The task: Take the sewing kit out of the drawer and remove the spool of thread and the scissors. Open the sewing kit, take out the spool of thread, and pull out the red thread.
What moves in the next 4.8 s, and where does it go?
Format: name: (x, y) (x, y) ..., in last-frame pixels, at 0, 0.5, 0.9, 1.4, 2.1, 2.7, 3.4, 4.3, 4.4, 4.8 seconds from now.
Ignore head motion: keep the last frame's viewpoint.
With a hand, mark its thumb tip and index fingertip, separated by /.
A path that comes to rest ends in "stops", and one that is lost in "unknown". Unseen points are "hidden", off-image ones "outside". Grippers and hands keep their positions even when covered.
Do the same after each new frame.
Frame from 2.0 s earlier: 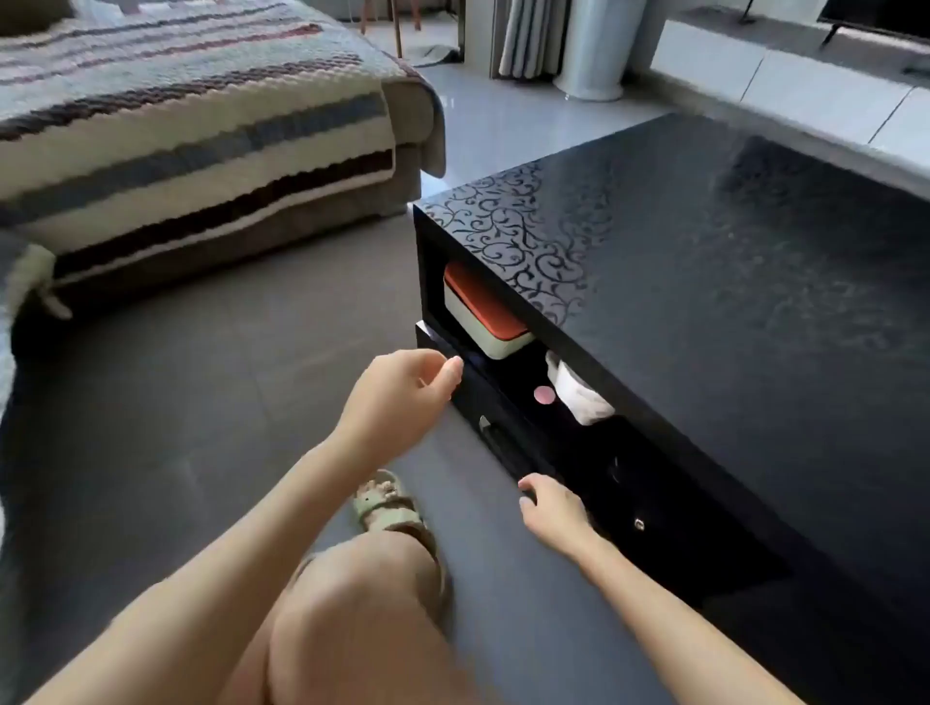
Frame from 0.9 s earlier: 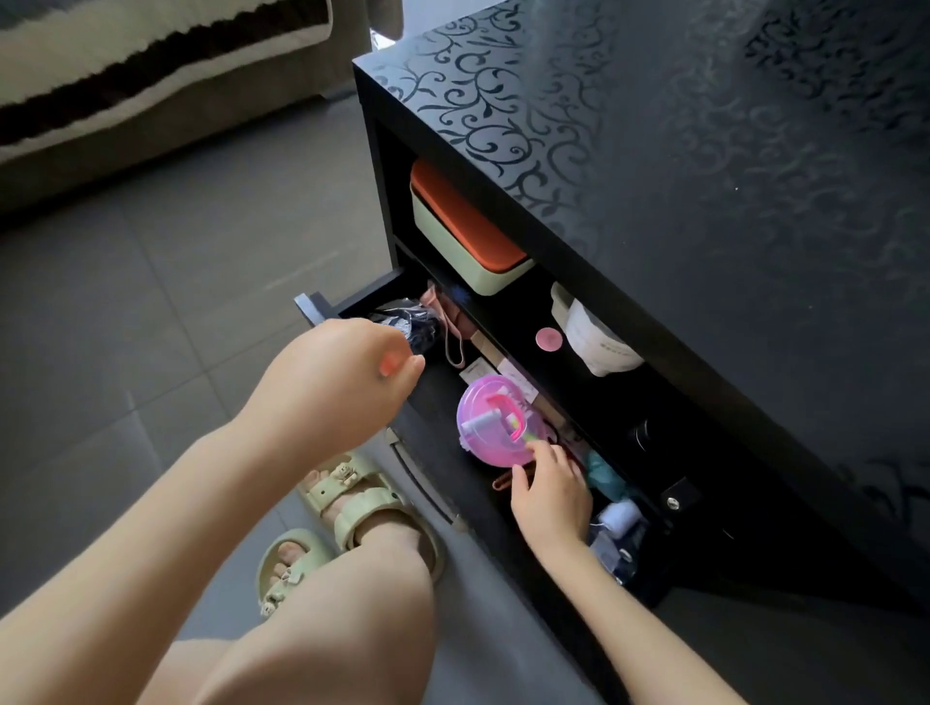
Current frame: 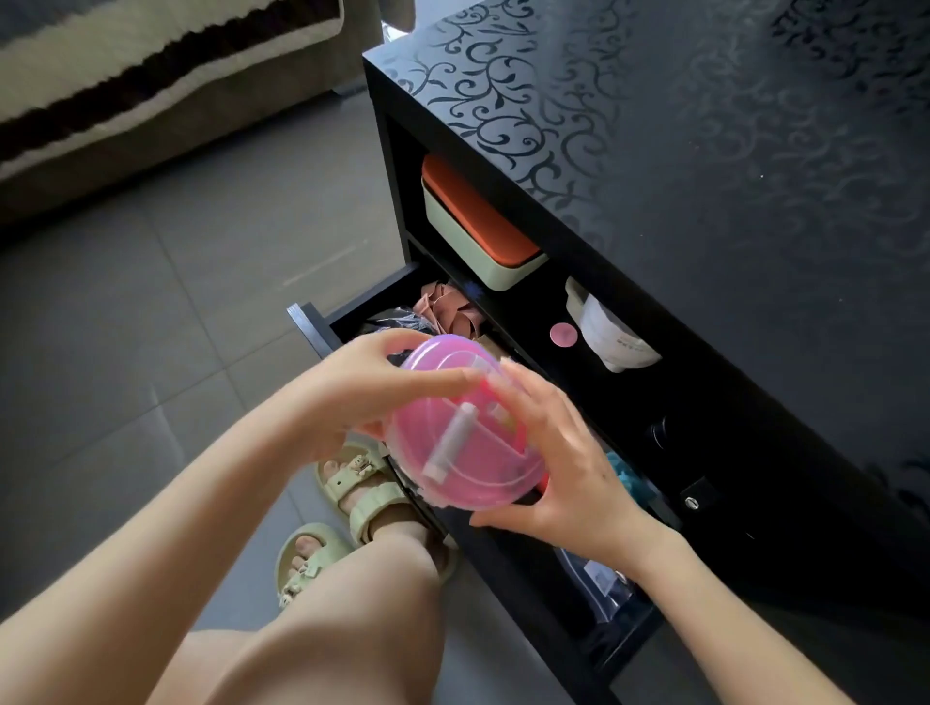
pink sewing kit with clear lid: (464, 424) (421, 367) (417, 354) (488, 321) outside outside outside outside outside (921, 267)
orange thread scissors: (495, 497) (493, 501) (540, 494) (713, 467) outside outside outside stops
left hand: (498, 376)/(457, 344) (413, 309)/(403, 318) (408, 296)/(397, 307) (430, 238)/(417, 299) unknown
right hand: (465, 507)/(490, 368) (509, 492)/(495, 472) (497, 495)/(487, 482) (712, 457)/(735, 475) outside outside outside outside outside outside

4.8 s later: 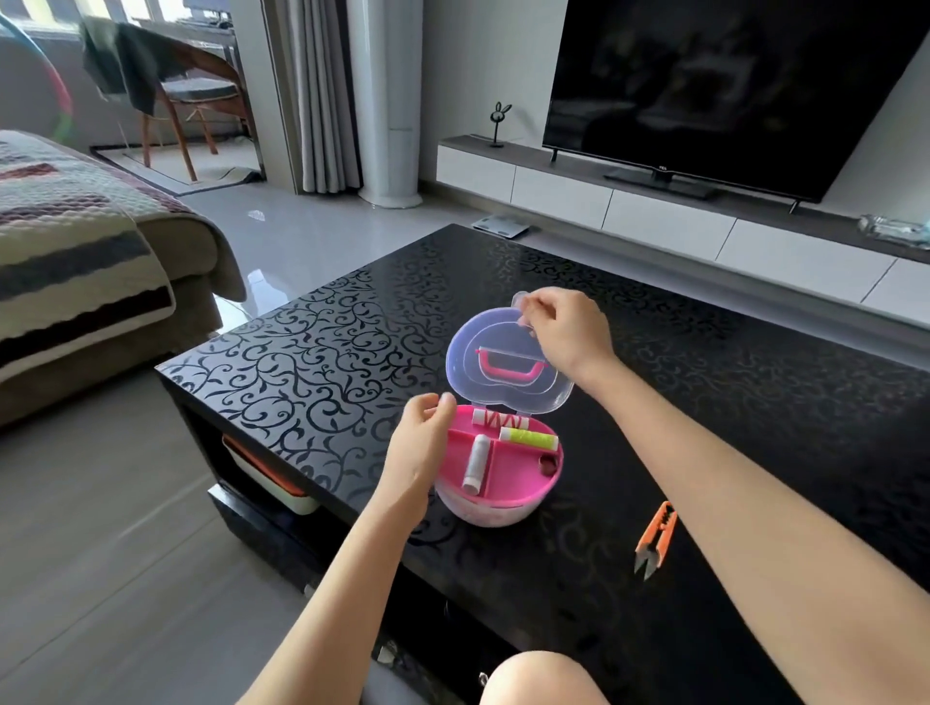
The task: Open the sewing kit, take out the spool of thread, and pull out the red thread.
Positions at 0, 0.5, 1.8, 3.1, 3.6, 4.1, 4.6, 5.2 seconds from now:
pink sewing kit with clear lid: (497, 462) (495, 464) (501, 340) stops
white spool of red thread: (500, 420) (497, 420) (473, 387) (624, 486) (591, 492) (553, 476) (548, 456) (507, 452)
length of red thread: hidden hidden hidden hidden hidden (604, 466) (627, 441) (651, 424)
left hand: (451, 392)/(454, 400) (483, 418)/(491, 407) (457, 385)/(461, 384) (614, 478)/(614, 493) (599, 478)/(592, 502) (550, 448)/(570, 456) (579, 435)/(562, 443) (537, 408)/(525, 405)
right hand: (519, 294)/(512, 315) (562, 395)/(562, 412) (532, 343)/(510, 368) (622, 482)/(618, 453) (604, 491)/(605, 493) (626, 457)/(605, 477) (720, 394)/(684, 410) (881, 390)/(870, 388)

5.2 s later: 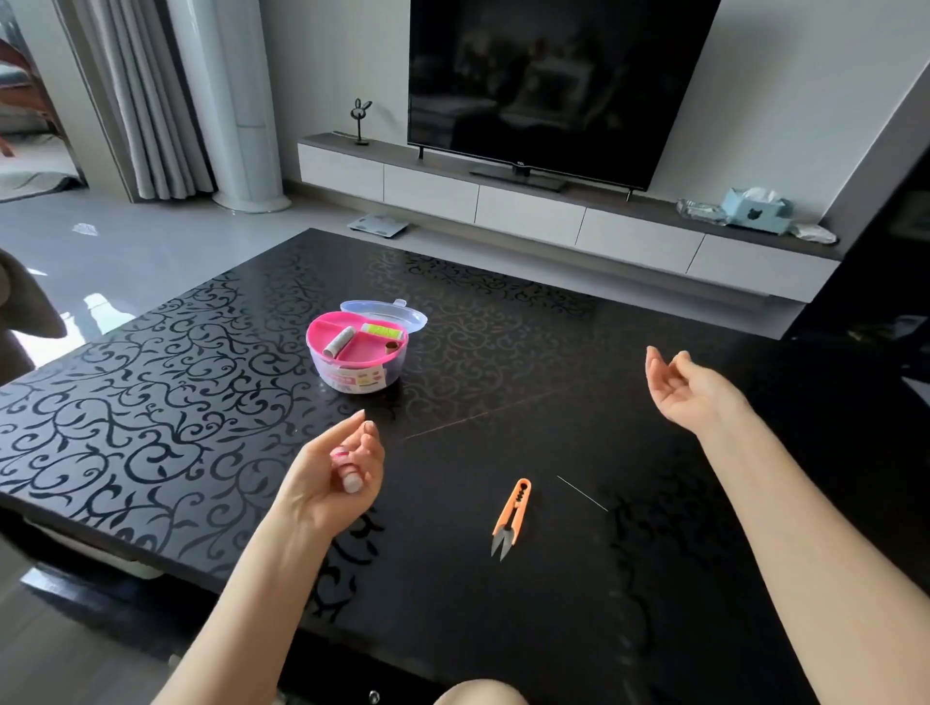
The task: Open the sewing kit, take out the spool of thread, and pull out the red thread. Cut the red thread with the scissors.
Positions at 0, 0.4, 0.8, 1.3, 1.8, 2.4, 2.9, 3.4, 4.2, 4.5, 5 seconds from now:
white spool of red thread: (347, 470) (301, 459) (311, 467) (345, 473) (344, 469) (158, 472) outside (254, 585) (249, 505) (247, 503) (133, 524)
length of red thread: (494, 413) (502, 425) (493, 444) (440, 458) (382, 447) (348, 416) (333, 471) (366, 583) (446, 545) (474, 571) (532, 565)
left hand: (364, 422)/(369, 417) (321, 424)/(325, 417) (337, 424)/(340, 425) (380, 424)/(386, 425) (374, 415)/(375, 420) (175, 432)/(199, 411) outside (306, 506)/(320, 496) (306, 484)/(309, 483) (287, 473)/(274, 480) (187, 472)/(187, 472)
right hand: (673, 353)/(666, 352) (774, 374)/(705, 386) (730, 407)/(723, 410) (499, 432)/(482, 387) (374, 439)/(382, 472) (437, 390)/(431, 413) (396, 441)/(392, 473) (387, 497)/(367, 457) (550, 499)/(550, 536) (620, 543)/(621, 579) (708, 602)/(712, 611)

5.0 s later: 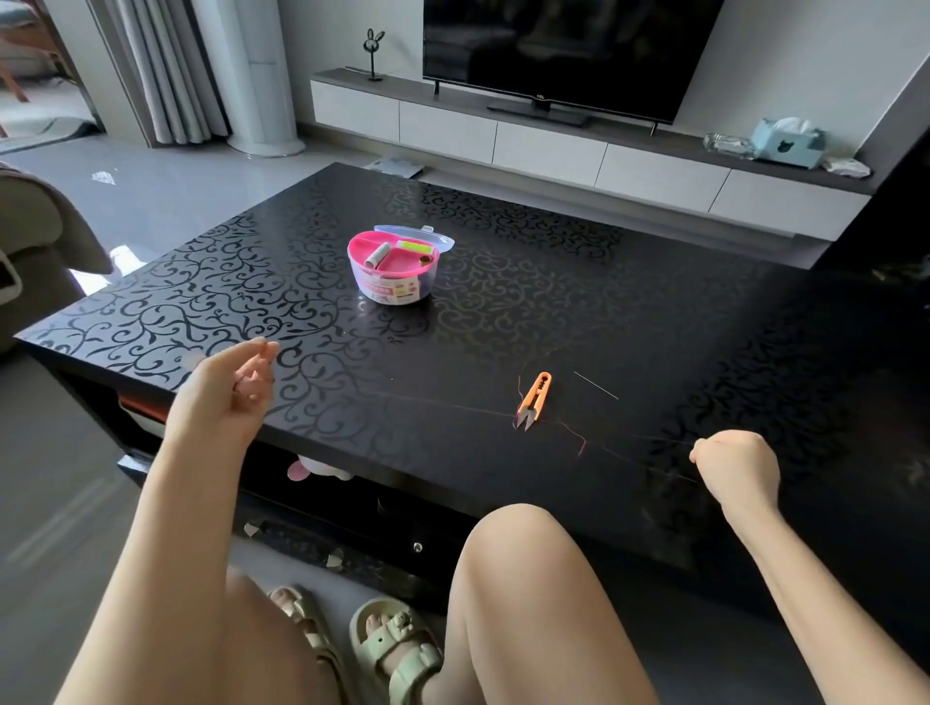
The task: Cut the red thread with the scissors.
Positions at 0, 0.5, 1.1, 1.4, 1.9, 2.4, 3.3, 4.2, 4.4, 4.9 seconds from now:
orange thread scissors: (533, 400) (533, 400) (533, 400) (533, 400) (534, 399) (536, 391) (612, 364) (481, 377) (492, 357) (539, 314)
white spool of red thread: (232, 381) (331, 372) (343, 357) (343, 367) (369, 363) (445, 368) (506, 388) (404, 350) (362, 352) (298, 382)
length of red thread: (552, 424) (544, 451) (492, 442) (530, 447) (527, 443) (531, 446) (579, 441) (497, 462) (478, 457) (474, 409)
left hand: (269, 345)/(269, 345) (374, 354)/(393, 364) (382, 346)/(373, 346) (376, 348)/(376, 354) (402, 353)/(421, 360) (467, 377)/(483, 382) (527, 400)/(515, 408) (447, 342)/(467, 353) (401, 347)/(419, 350) (325, 353)/(319, 366)
right hand: (700, 463)/(704, 472) (661, 386)/(674, 370) (466, 356)/(462, 391) (579, 353)/(578, 380) (544, 394)/(524, 385) (557, 382)/(552, 386) (630, 351)/(610, 364) (438, 393)/(442, 417) (439, 379)/(445, 397) (475, 343)/(481, 360)

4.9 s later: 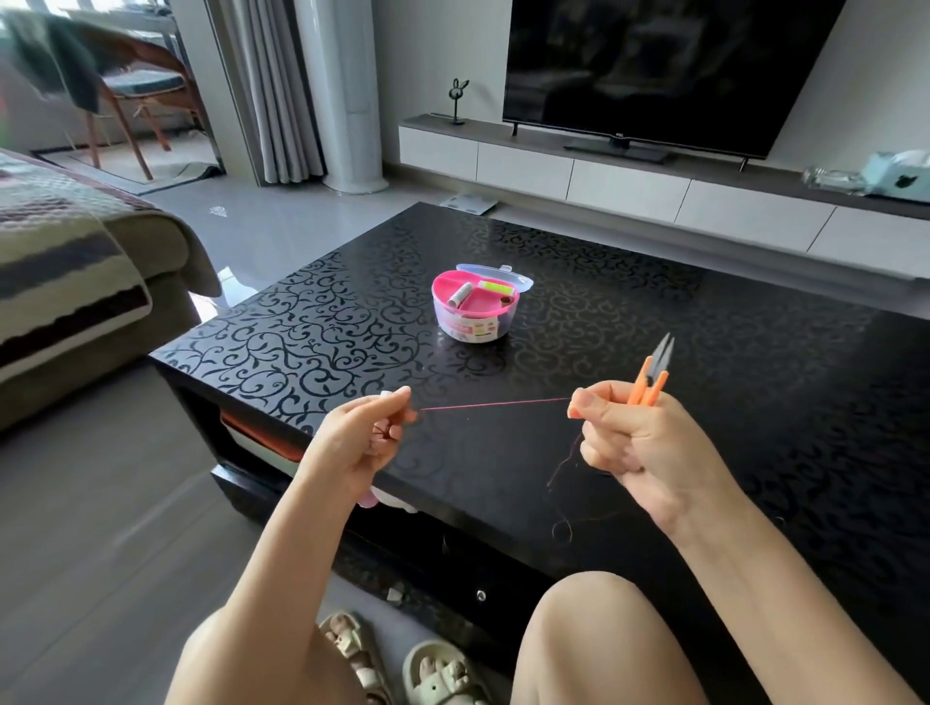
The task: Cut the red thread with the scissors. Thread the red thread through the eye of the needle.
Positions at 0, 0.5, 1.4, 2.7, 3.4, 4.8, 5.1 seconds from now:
orange thread scissors: (650, 381) (707, 384) (544, 454) (470, 424) (535, 380) (542, 384) (542, 384)
white spool of red thread: (384, 419) (328, 409) (370, 415) (397, 404) (395, 385) hidden hidden
length of red thread: (559, 465) (582, 476) (554, 531) (649, 481) (557, 492) (557, 423) (561, 441)
left hand: (410, 392)/(404, 405) (360, 399)/(347, 416) (374, 366)/(432, 385) (411, 369)/(485, 386) (417, 349)/(483, 373) (469, 273)/(459, 268) (510, 264)/(529, 264)
right hand: (569, 399)/(574, 417) (617, 391)/(619, 408) (531, 385)/(483, 421) (468, 381)/(460, 439) (536, 394)/(539, 387) (553, 289)/(543, 310) (557, 302)/(548, 321)

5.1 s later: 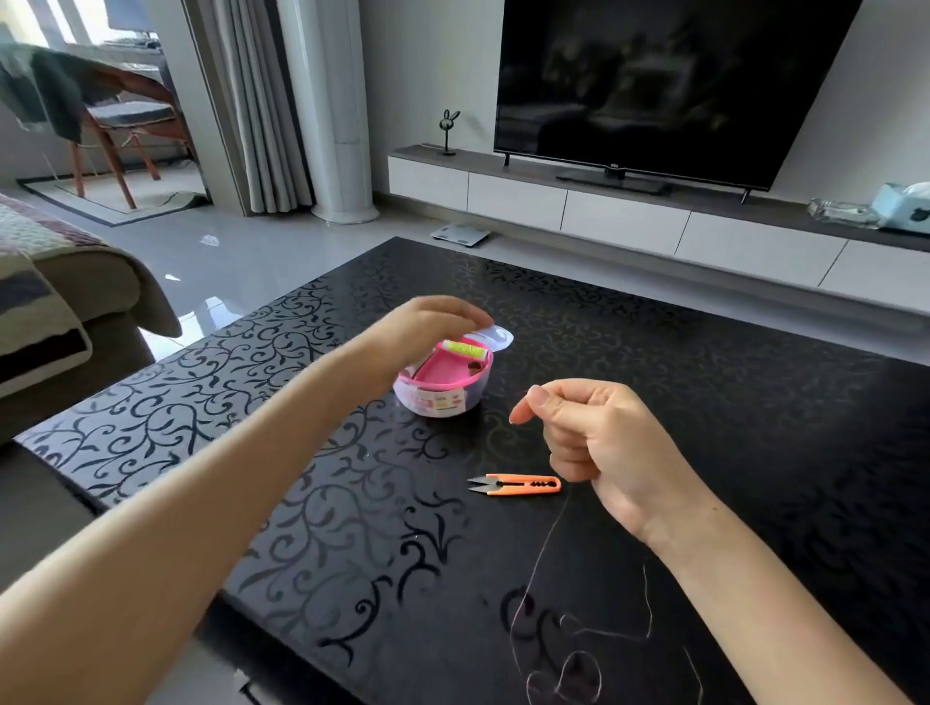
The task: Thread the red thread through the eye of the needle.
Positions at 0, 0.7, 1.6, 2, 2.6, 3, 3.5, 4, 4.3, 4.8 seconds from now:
length of red thread: (530, 625) outside outside outside outside outside outside outside outside outside
sewing needle: (716, 587) (716, 587) (716, 587) (716, 587) (731, 587) (594, 564) (493, 667) (483, 675) (482, 666) (472, 682)
left hand: (471, 331)/(497, 329) (482, 501)/(486, 541) (589, 610)/(570, 657) (663, 551)/(661, 548) (704, 545)/(706, 547) (588, 575)/(616, 528) (504, 644)/(514, 649) (493, 643)/(518, 654) (516, 622)/(513, 646) (509, 621)/(509, 655)
right hand: (528, 393)/(515, 425) (546, 523)/(539, 570) (633, 649)/(625, 677) (790, 648)/(779, 659) (832, 641)/(832, 655) (716, 618)/(714, 636) (542, 608)/(538, 638) (531, 671)/(525, 694) (521, 672)/(515, 698) (511, 640)/(507, 667)

